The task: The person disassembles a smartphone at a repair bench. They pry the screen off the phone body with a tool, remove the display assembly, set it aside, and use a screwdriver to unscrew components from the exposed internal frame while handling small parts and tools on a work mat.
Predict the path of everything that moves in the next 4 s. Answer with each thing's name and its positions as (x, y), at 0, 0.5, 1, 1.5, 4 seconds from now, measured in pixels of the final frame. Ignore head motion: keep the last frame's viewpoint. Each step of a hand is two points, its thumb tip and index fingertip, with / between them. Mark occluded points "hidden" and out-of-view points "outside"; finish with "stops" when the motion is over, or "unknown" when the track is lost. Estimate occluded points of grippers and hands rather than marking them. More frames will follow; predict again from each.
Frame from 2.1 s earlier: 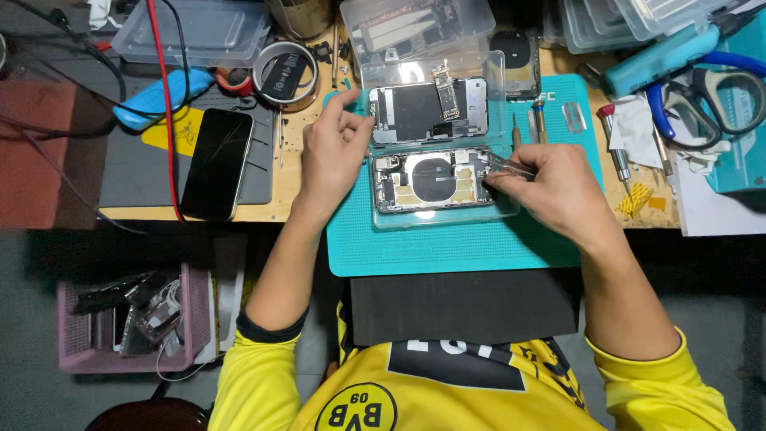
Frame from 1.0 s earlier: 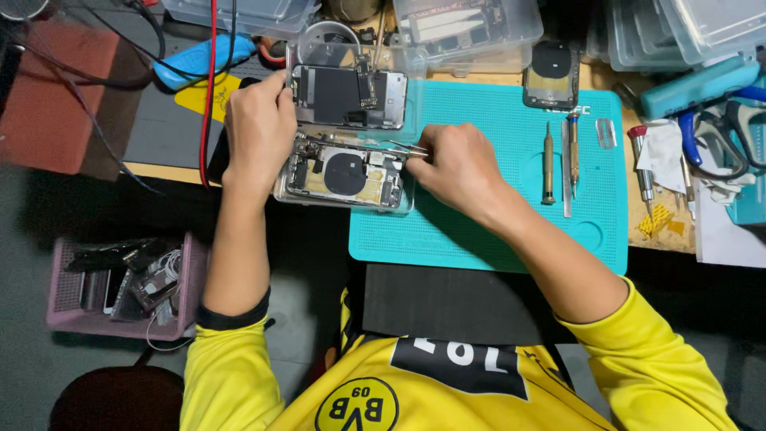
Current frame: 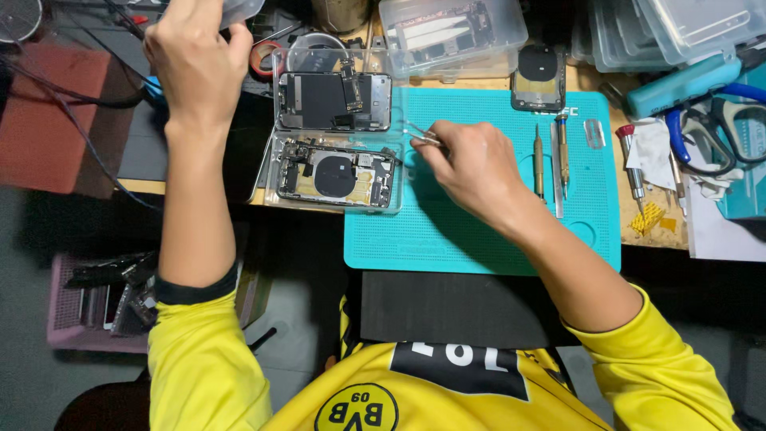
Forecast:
curved metal tweezers: (424, 138) (491, 141) (571, 145) (564, 146) (532, 137)
clear hinged plastic phone box: (221, 7) (368, 68) (483, 91) (455, 144) (514, 111)
silver iPhone with black screen: hidden (376, 44) (497, 99) (461, 164) hidden
left hand: (235, 11)/outside (353, 142)/(376, 114) (419, 132)/(407, 66) (436, 141)/(425, 158) (460, 124)/(505, 90)
right hand: (417, 141)/(438, 152) (531, 95)/(476, 119) (531, 166)/(520, 159) (536, 156)/(526, 146) unknown

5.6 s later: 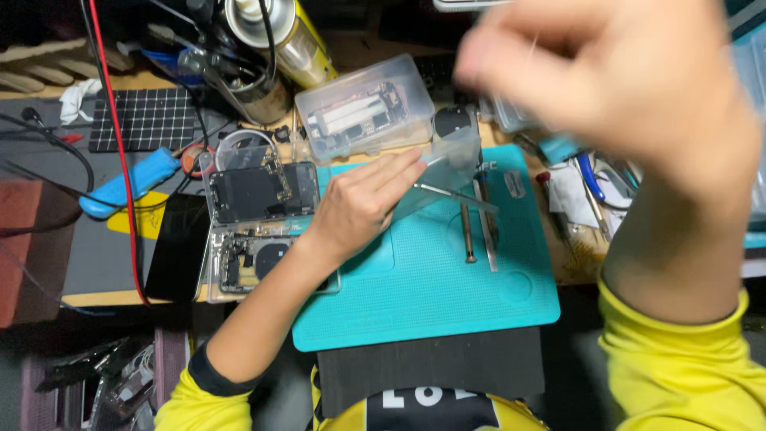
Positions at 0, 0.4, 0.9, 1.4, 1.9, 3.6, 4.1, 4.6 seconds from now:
curved metal tweezers: (455, 196) (424, 180) (436, 195) (433, 196) (482, 213) (453, 182) stops
clear hinged plastic phone box: (437, 171) (435, 167) (440, 178) (437, 172) (443, 193) (432, 169) stops
left hand: (397, 187)/(417, 162) (409, 183)/(412, 148) (417, 206)/(429, 164) (411, 199)/(432, 171) (432, 252)/(427, 192) (414, 189)/(420, 160) (413, 190)/(420, 160) (417, 193)/(424, 165)
right hand: (453, 137)/(475, 96) (432, 197)/(432, 176) (436, 212)/(442, 207) (430, 206)/(433, 200) (451, 209)/(460, 216) unknown

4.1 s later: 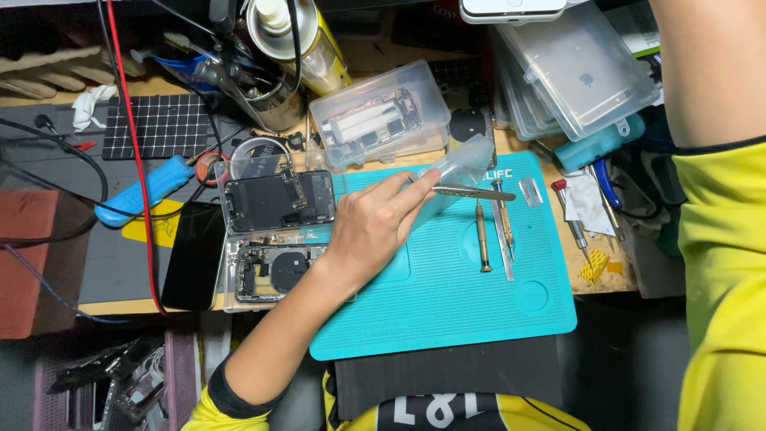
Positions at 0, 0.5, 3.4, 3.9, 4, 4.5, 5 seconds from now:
curved metal tweezers: (473, 193) (472, 198) (466, 205) (465, 205) (466, 206) (454, 201) (459, 192)
left hand: (431, 199)/(438, 170) (434, 203)/(442, 175) (441, 216)/(448, 192) (441, 216)/(448, 192) (440, 217)/(449, 192) (437, 209)/(440, 189) (431, 216)/(417, 150)

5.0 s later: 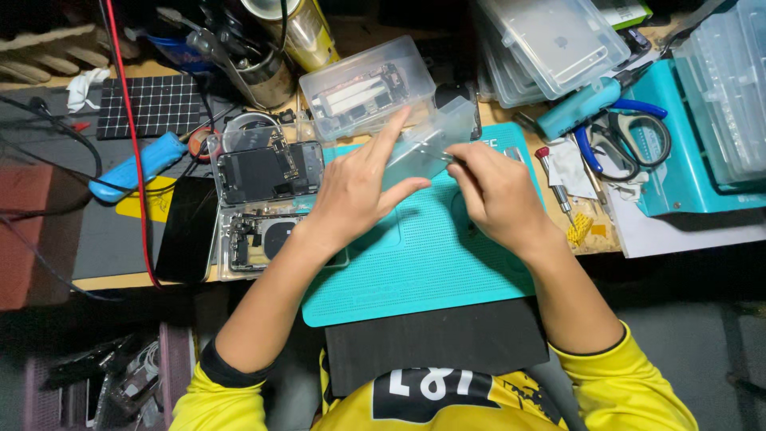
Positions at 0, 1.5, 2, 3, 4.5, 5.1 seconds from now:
curved metal tweezers: (445, 157) (452, 177) (460, 181) (497, 196) (430, 257) (452, 229)
clear hinged plastic phone box: (424, 146) (434, 158) (432, 166) (456, 195) (416, 199) (437, 189)
silver iPhone with black screen: (421, 150) hidden hidden (449, 189) (426, 189) (440, 184)
left hand: (419, 182)/(403, 116) (415, 187)/(404, 145) (419, 197)/(405, 176) (460, 271)/(445, 182) (357, 208)/(340, 164) (424, 221)/(431, 168)
right hand: (452, 167)/(451, 152) (459, 182)/(462, 175) (463, 188)/(465, 175) (460, 197)/(470, 201) (430, 234)/(426, 213) (443, 206)/(454, 189)

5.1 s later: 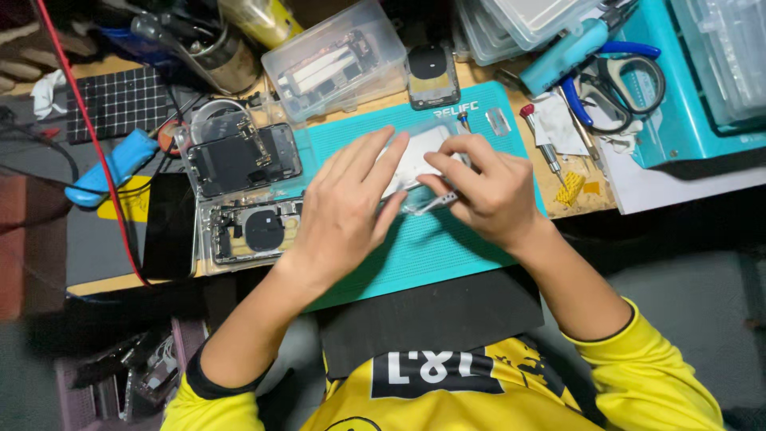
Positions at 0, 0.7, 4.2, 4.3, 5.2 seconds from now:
curved metal tweezers: (433, 202) (517, 136) (500, 169) stops
left hand: (403, 196)/(402, 140) (385, 122)/(399, 99) (400, 201)/(391, 170) (400, 199)/(391, 172) (392, 167)/(392, 158)
right hand: (423, 179)/(432, 159) (511, 149)/(518, 133) unknown

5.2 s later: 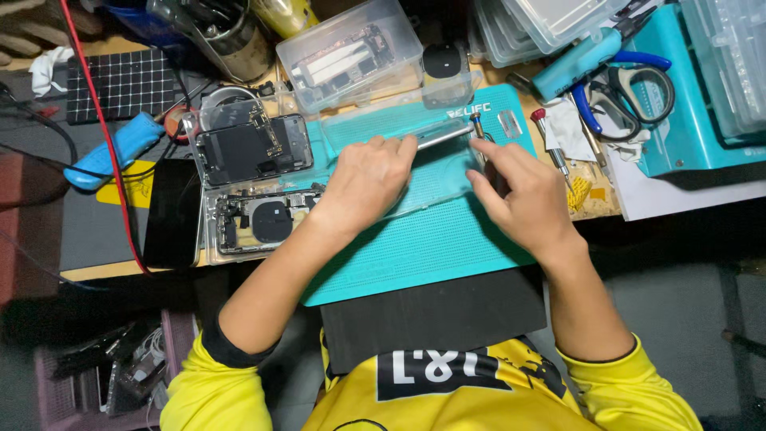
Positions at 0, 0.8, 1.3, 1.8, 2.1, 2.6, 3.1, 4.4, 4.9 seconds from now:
clear hinged plastic phone box: (413, 162) (404, 141) (399, 113) (390, 114) stops
silver iPhone with black screen: (425, 140) (336, 149) (365, 150) (399, 151) (408, 157) (415, 169) (394, 175) (387, 181) (380, 179)
small metal razor blade: (510, 125) (510, 125) (510, 125) (510, 125) (510, 125) (508, 120) (491, 117) (424, 169) (408, 158)
left hand: (402, 164)/(402, 155) (312, 162)/(319, 150) (342, 161)/(347, 147) (400, 189)/(390, 146) (410, 177)/(403, 147) (419, 172)/(412, 149) (382, 159)/(371, 140) (374, 175)/(374, 146) (396, 182)/(385, 151)
right hand: (472, 175)/(473, 145) (460, 55)/(455, 56) (459, 48)/(465, 24) (528, 145)/(532, 134) (516, 132)/(530, 113) (505, 129)/(526, 123) (496, 125)/(509, 110) (428, 171)/(435, 146) (424, 173)/(423, 148)

